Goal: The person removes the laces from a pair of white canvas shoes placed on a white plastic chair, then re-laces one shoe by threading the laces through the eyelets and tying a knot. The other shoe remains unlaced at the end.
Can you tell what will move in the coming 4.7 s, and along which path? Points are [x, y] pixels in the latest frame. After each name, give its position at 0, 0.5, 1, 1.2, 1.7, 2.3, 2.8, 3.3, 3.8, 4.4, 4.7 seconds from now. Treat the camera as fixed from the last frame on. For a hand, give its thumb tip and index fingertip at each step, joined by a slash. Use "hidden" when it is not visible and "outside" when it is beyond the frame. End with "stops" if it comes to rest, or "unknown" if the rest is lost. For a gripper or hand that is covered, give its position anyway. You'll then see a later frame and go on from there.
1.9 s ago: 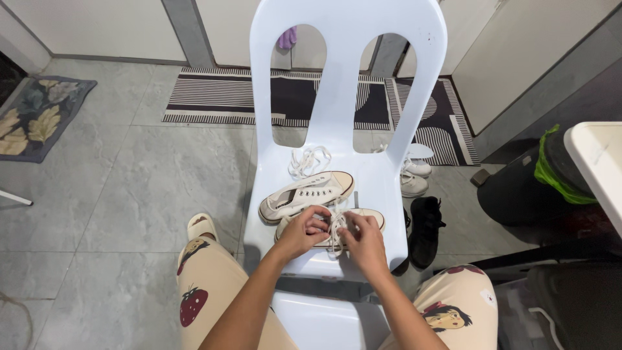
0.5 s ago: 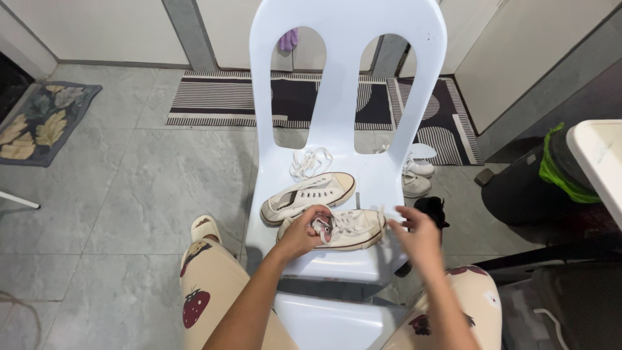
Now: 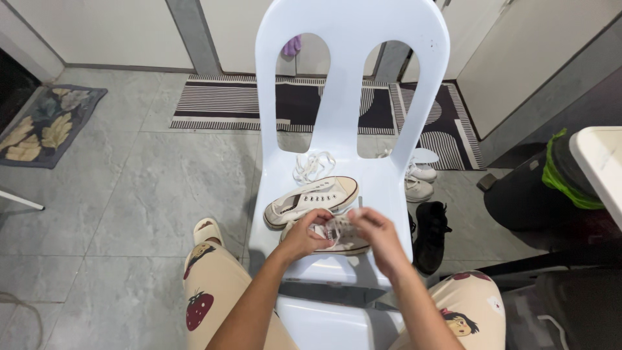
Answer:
white shoelace: [340, 227] [357, 219] [335, 225] [336, 223] [334, 223] [351, 213] [356, 217] [349, 220] [347, 218] [346, 221] [343, 214]
left hand: [331, 245]/[330, 218] [331, 246]/[328, 218] [332, 247]/[322, 210] [331, 247]/[320, 210] [330, 246]/[319, 209] [331, 246]/[320, 210] [330, 246]/[320, 215] [333, 250]/[322, 214] [323, 233]/[321, 215] stops
right hand: [351, 217]/[348, 218] [384, 199]/[388, 190] [340, 232]/[342, 232] [339, 215]/[342, 212] [344, 215]/[338, 219] [416, 187]/[401, 186] [387, 203]/[381, 201] [339, 238]/[342, 237] [334, 234]/[337, 238] [390, 207]/[393, 197] [334, 240]/[339, 230]

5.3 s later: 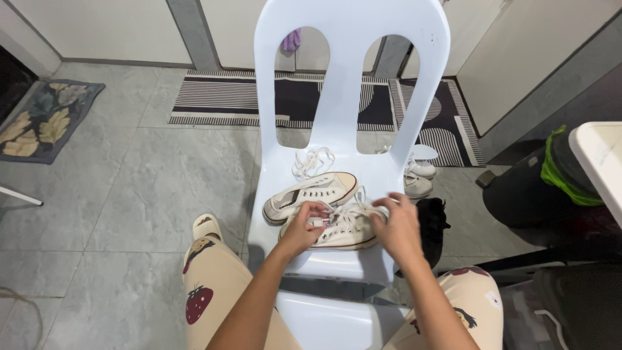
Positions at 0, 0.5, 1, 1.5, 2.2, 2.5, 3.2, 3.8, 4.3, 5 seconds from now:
white shoelace: [355, 214] [341, 214] [338, 216] [339, 216] [350, 216] [354, 216] [352, 217] [353, 217] [337, 209] [348, 210]
right hand: [373, 215]/[374, 204] [344, 212]/[347, 212] [340, 219]/[344, 217] [343, 216]/[343, 206] [367, 208]/[358, 204] [368, 214]/[371, 207] [372, 208]/[369, 206] [364, 220]/[363, 213] [340, 205]/[334, 195] [357, 199]/[354, 194]

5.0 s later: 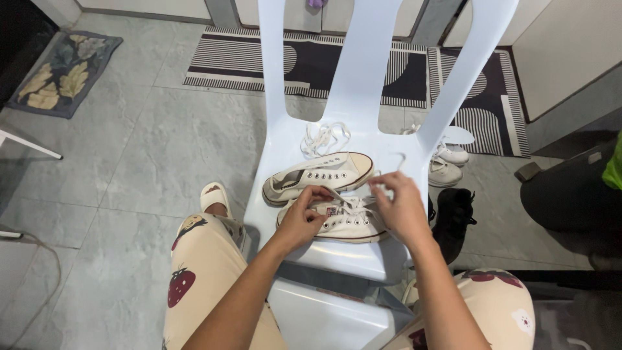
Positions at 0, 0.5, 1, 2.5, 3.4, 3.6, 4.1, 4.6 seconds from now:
white shoelace: [362, 202] [355, 205] [360, 199] [353, 200] [353, 199] [367, 201] [355, 199] [381, 192]
left hand: [325, 217]/[326, 194] [329, 218]/[328, 195] [328, 215]/[329, 196] [334, 211]/[331, 192] stops
right hand: [374, 191]/[371, 184] [354, 209]/[356, 203] [351, 221]/[349, 215] [347, 227]/[352, 215] [351, 220]/[352, 213] [376, 194]/[378, 190] [352, 224]/[353, 213] [405, 177]/[411, 175]

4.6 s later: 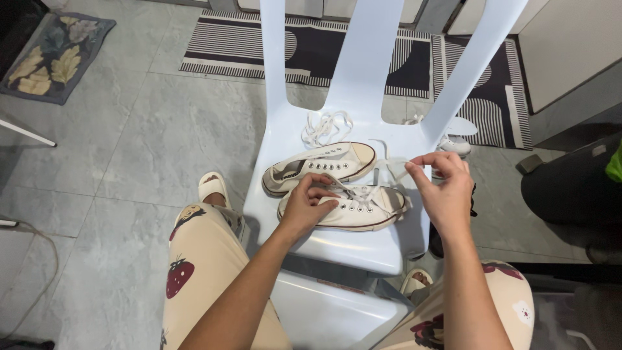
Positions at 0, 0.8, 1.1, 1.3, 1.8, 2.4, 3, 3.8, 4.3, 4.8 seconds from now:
white shoelace: [382, 183] [358, 193] [367, 189] [360, 190] [366, 190] [372, 186] [359, 191] [356, 191] [356, 191] [388, 186]
right hand: [408, 167]/[414, 165] [357, 193]/[359, 190] [371, 189]/[367, 190] [363, 188]/[359, 189] [384, 176]/[382, 178] [400, 176]/[405, 177] [369, 184]/[367, 179] [363, 186]/[364, 181] [363, 187]/[364, 183] [427, 155]/[426, 151]

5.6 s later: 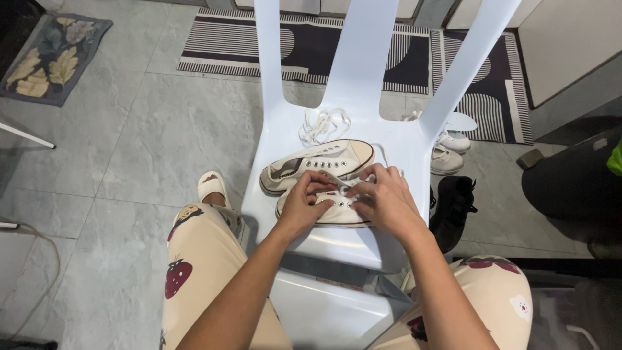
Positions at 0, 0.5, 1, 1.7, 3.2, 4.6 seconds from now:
right hand: [355, 208]/[351, 197] [358, 206]/[353, 197] [354, 208]/[353, 201] [356, 209]/[352, 192] [356, 204]/[352, 189] [386, 189]/[388, 182]

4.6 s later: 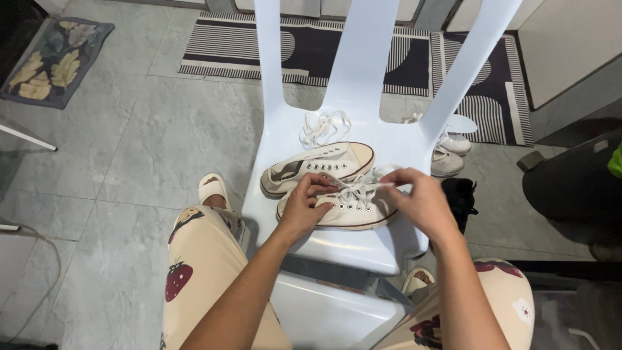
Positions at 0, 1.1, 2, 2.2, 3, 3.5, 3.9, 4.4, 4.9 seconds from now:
white shoelace: [364, 188] [360, 192] [369, 185] [371, 188] [362, 189] [373, 184] [352, 192] [370, 183] [401, 179]
right hand: [386, 191]/[388, 185] [357, 193]/[365, 190] [402, 166]/[405, 164] [396, 180]/[403, 167] [361, 186]/[363, 181] [417, 167]/[421, 156] [357, 192]/[352, 182] [404, 163]/[404, 161] [489, 155]/[482, 153]

